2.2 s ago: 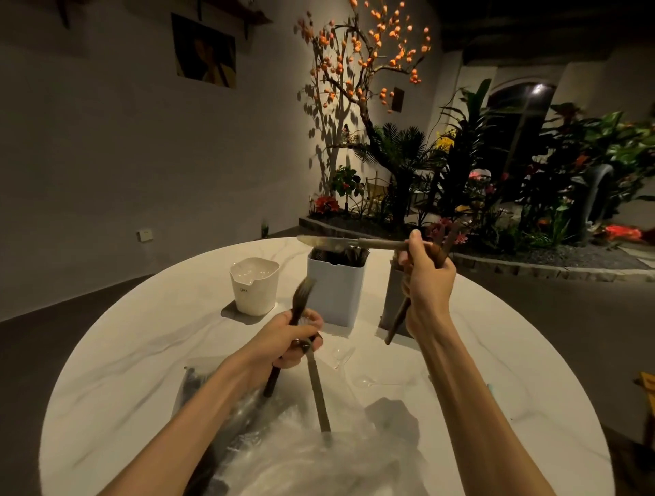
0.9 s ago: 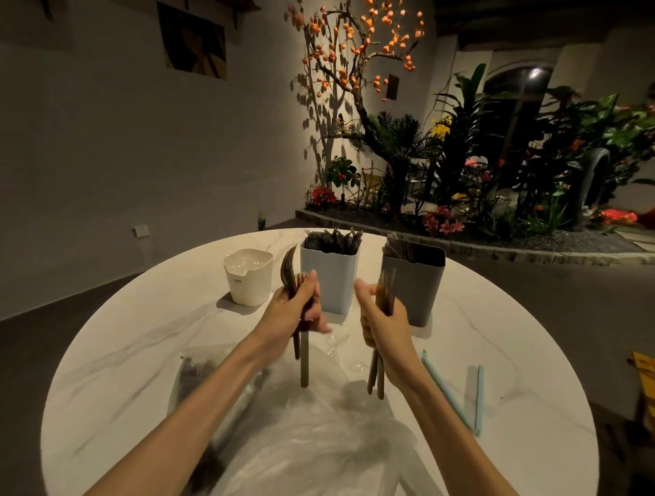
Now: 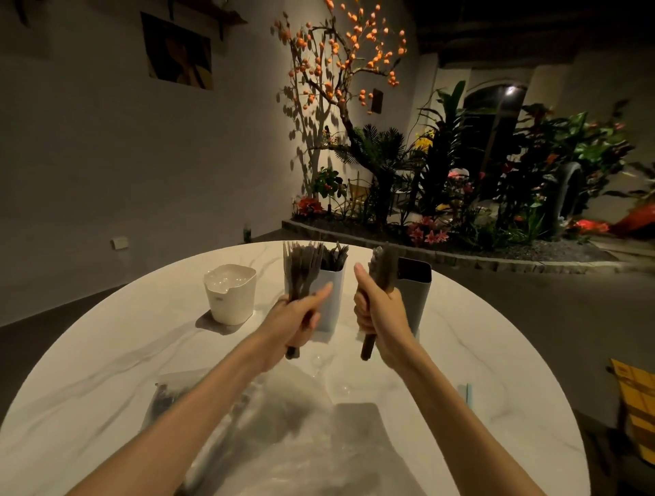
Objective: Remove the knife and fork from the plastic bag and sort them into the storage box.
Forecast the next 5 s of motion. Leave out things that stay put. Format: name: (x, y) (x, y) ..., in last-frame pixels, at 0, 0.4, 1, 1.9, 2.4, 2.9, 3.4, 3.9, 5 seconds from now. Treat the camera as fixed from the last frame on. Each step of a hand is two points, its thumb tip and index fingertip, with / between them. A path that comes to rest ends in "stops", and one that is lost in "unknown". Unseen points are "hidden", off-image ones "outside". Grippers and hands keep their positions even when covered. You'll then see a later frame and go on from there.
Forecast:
bunch of dark forks: (298, 294) (318, 231) (338, 256) (365, 218) (355, 224) (344, 237) (335, 257) (318, 252) hidden
bunch of dark knives: (378, 299) (423, 224) hidden hidden hidden hidden hidden hidden hidden
clear plastic spoon: (319, 363) (319, 363) (319, 363) (319, 363) (319, 363) (319, 363) (319, 363) (319, 363) (328, 373)
clear plastic spoon: (344, 390) (344, 390) (344, 390) (344, 390) (344, 390) (344, 390) (344, 390) (344, 390) (353, 352)
left hand: (334, 289)/(321, 318) (348, 228)/(327, 253) (361, 268)/(358, 276) (342, 249)/(339, 248) (337, 245)/(338, 238) (329, 254)/(334, 242) (337, 248)/(338, 238) (327, 264)/(333, 243) (330, 385)/(319, 375)
right hand: (353, 268)/(361, 306) (413, 195)/(409, 222) (339, 204)/(345, 203) (372, 157)/(378, 190) (362, 162)/(370, 194) (321, 212)/(326, 228) (335, 224)/(330, 238) (319, 232)/(322, 236) (345, 360)/(346, 353)

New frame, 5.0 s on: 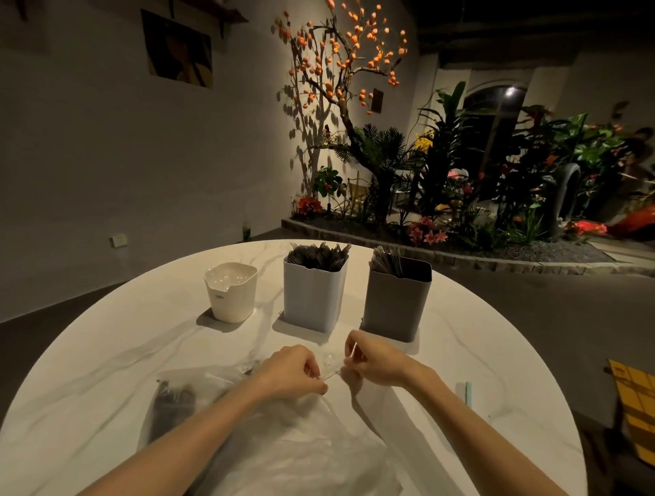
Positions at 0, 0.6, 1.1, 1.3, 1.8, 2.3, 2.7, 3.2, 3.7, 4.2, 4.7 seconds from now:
translucent plastic bag: (276, 440) (276, 440) (276, 440) (276, 440) (276, 440) (276, 440) (276, 440) (276, 440) (276, 440) (276, 440) (269, 413)
clear plastic spoon: (327, 374) (323, 378) (319, 347) (321, 323) (284, 322) (244, 255) (233, 261) (234, 269) (234, 274) hidden hidden
clear plastic spoon: (352, 353) (343, 366) (364, 325) (358, 325) (287, 318) (241, 254) (230, 260) (231, 266) (232, 272) hidden hidden
left hand: (329, 386)/(318, 376) (327, 385)/(319, 381) (312, 344)/(314, 347) (311, 331)/(316, 333) (289, 341)/(290, 343) (207, 288)/(208, 283) (220, 282)/(221, 269) (221, 283)/(222, 269) (208, 285)/(212, 272) (274, 420)/(276, 378) (177, 421)/(212, 433)
right hand: (344, 361)/(345, 354) (327, 361)/(333, 365) (352, 315)/(349, 313) (330, 296)/(329, 314) (288, 293)/(270, 308) (247, 228)/(236, 243) (237, 232)/(235, 243) (232, 243)/(236, 256) (233, 250)/(237, 268) (255, 337)/(255, 350) (271, 449)/(264, 438)

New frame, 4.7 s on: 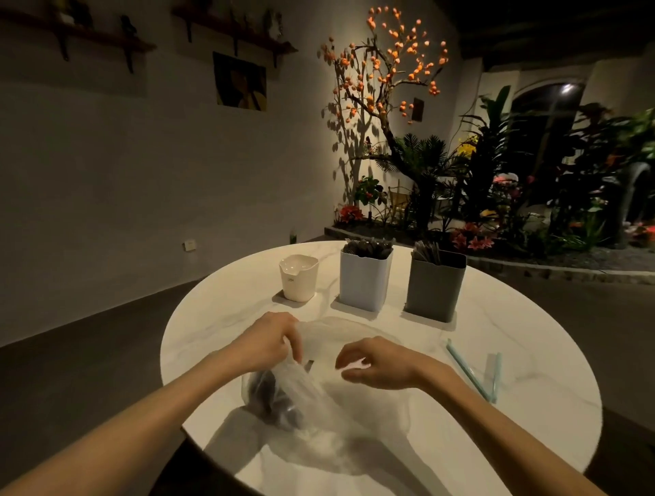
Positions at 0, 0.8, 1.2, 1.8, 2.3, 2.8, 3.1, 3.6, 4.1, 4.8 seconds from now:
translucent plastic bag: (322, 389) (301, 372) (300, 369) (315, 363) (318, 355) (329, 353) (325, 341) (336, 345) (294, 344) (337, 358)
bundle of dark plastic knives: hidden (272, 379) (273, 375) (296, 375) (298, 367) (302, 361) (314, 360) (336, 359) (361, 357) (395, 331)
bundle of dark plastic forks: hidden hidden hidden hidden hidden hidden hidden hidden (368, 358) (405, 334)
left hand: (280, 347)/(302, 356) (246, 381)/(253, 330) (247, 365)/(250, 332) (259, 364)/(272, 335) (289, 351)/(284, 321) (286, 353)/(298, 320) (278, 299)/(284, 306) (292, 333)/(296, 339) (266, 340)/(264, 339) (330, 323)/(328, 326)
right hand: (342, 370)/(336, 366) (265, 373)/(289, 374) (243, 387)/(264, 345) (261, 372)/(303, 357) (281, 357)/(299, 338) (289, 360)/(298, 339) (309, 341)/(298, 339) unknown

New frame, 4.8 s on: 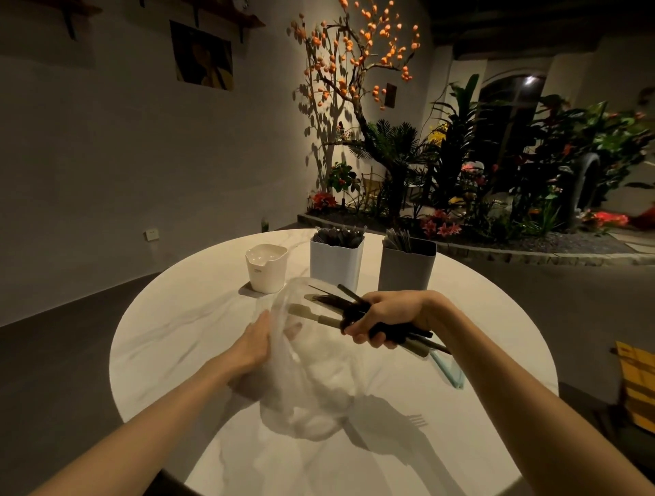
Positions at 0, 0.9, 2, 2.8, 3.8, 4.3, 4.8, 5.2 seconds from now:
translucent plastic bag: (307, 353) (343, 393) (326, 362) stops
bundle of dark plastic knives: (366, 323) (336, 315) (329, 334) (313, 334) (309, 326) (307, 326) (304, 326) (302, 328)
bundle of dark plastic forks: (377, 326) (345, 323) (341, 343) (320, 346) (315, 331) (321, 310) (326, 310) (354, 298)
left hand: (300, 316)/(298, 319) (345, 397)/(329, 388) (327, 300)/(341, 317) (322, 313)/(324, 310) (319, 304)/(326, 294) (314, 300)/(329, 300) (304, 297)/(322, 295) (305, 305)/(309, 301)
right hand: (349, 333)/(346, 331) (322, 316)/(323, 318) (312, 321)/(316, 338) (354, 305)/(346, 309) (341, 300)/(333, 296) (307, 319)/(315, 306) (326, 311)/(320, 314) (349, 300)/(346, 300)

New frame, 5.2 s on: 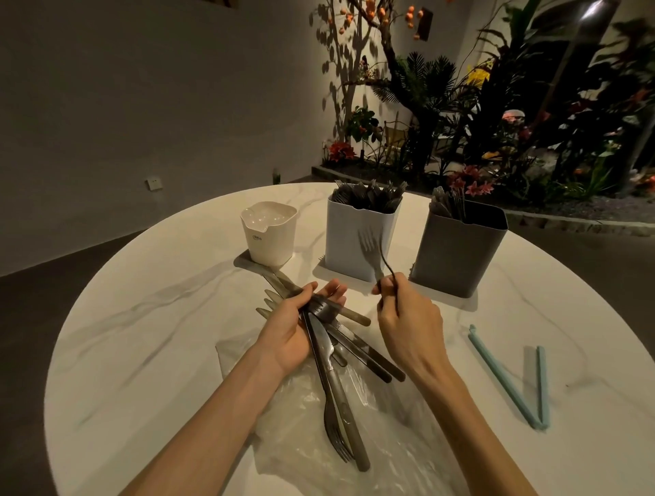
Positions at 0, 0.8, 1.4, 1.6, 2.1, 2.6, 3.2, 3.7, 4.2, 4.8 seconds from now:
bundle of dark plastic knives: (312, 322) (303, 318) (292, 309) (317, 319) (307, 311) (311, 313) (309, 317) (329, 313) (328, 318) (323, 276)
bundle of dark plastic forks: (387, 286) (379, 318) (378, 313) (408, 296) (405, 309) (384, 303) (409, 293) (386, 304) (376, 307) (375, 280)
left hand: (318, 290)/(322, 284) (298, 280)/(311, 281) (296, 274)/(305, 276) (331, 277)/(342, 285) (328, 277)/(336, 278) (333, 277)/(345, 290) (328, 273)/(347, 282) (341, 297)/(359, 283) (335, 289)/(350, 278) (332, 254)/(349, 253)
right hand: (379, 289)/(375, 288) (355, 308)/(345, 314) (338, 313)/(343, 328) (375, 273)/(361, 297) (366, 282)/(361, 291) (354, 303)/(355, 303) (377, 269)/(372, 290) (362, 288)/(357, 308) (351, 298)/(349, 304) (339, 263)/(327, 263)

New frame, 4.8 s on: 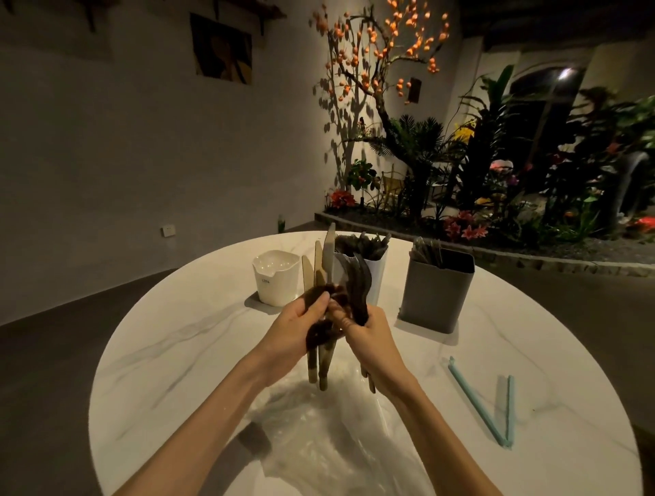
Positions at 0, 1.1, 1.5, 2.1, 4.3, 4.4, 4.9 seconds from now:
bundle of dark plastic knives: (319, 312) (301, 327) (302, 317) (359, 227) (399, 228) (425, 201) (481, 215)
bundle of dark plastic forks: (361, 315) (385, 334) (393, 333) (421, 203) hidden hidden hidden
left hand: (326, 295)/(341, 293) (313, 302)/(320, 337) (336, 294)/(319, 329) (385, 250)/(357, 217) (419, 219)/(422, 220) (441, 205)/(442, 213) (481, 246)/(477, 224)
right hand: (332, 302)/(323, 301) (354, 307)/(363, 342) (360, 295)/(373, 323) (405, 171)/(417, 194) (423, 121)/(393, 142) (449, 92)/(418, 120) (490, 151)/(465, 176)

